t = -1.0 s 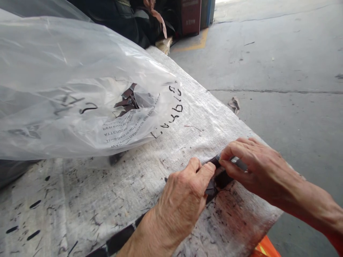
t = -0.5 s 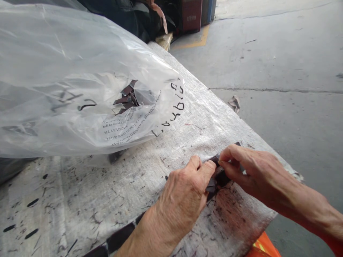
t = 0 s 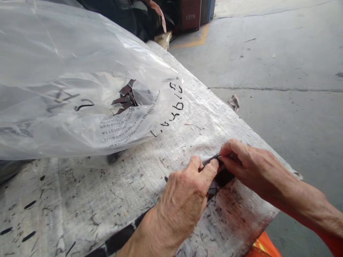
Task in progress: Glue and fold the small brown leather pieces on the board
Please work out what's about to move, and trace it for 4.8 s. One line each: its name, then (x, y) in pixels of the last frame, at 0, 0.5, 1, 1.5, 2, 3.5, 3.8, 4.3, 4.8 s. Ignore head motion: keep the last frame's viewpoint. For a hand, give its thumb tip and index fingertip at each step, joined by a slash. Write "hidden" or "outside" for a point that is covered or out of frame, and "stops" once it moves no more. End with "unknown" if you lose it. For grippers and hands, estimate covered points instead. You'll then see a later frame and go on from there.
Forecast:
stack of brown leather pieces: hidden hidden hidden hidden hidden (99, 204) outside hidden hidden
left hand: (200, 179)/(218, 162) (197, 178)/(213, 160) (197, 177)/(213, 159) (197, 177)/(213, 158) (196, 178)/(214, 158) (123, 178)/(133, 168) outside unknown
right hand: (225, 157)/(226, 161) (237, 149)/(229, 146) (234, 166)/(218, 158) (239, 169)/(221, 162) (233, 177)/(224, 156) (213, 214)/(206, 172) outside/(171, 225) outside outside

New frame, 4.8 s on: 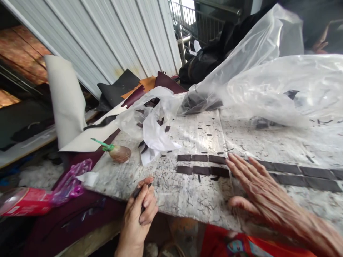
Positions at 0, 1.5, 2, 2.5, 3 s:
stack of brown leather pieces: (140, 199) (145, 109) hidden hidden hidden
left hand: (147, 187)/(150, 182) (152, 110)/(150, 109) (167, 133)/(166, 131) (151, 111)/(149, 109) (218, 176)/(219, 173)

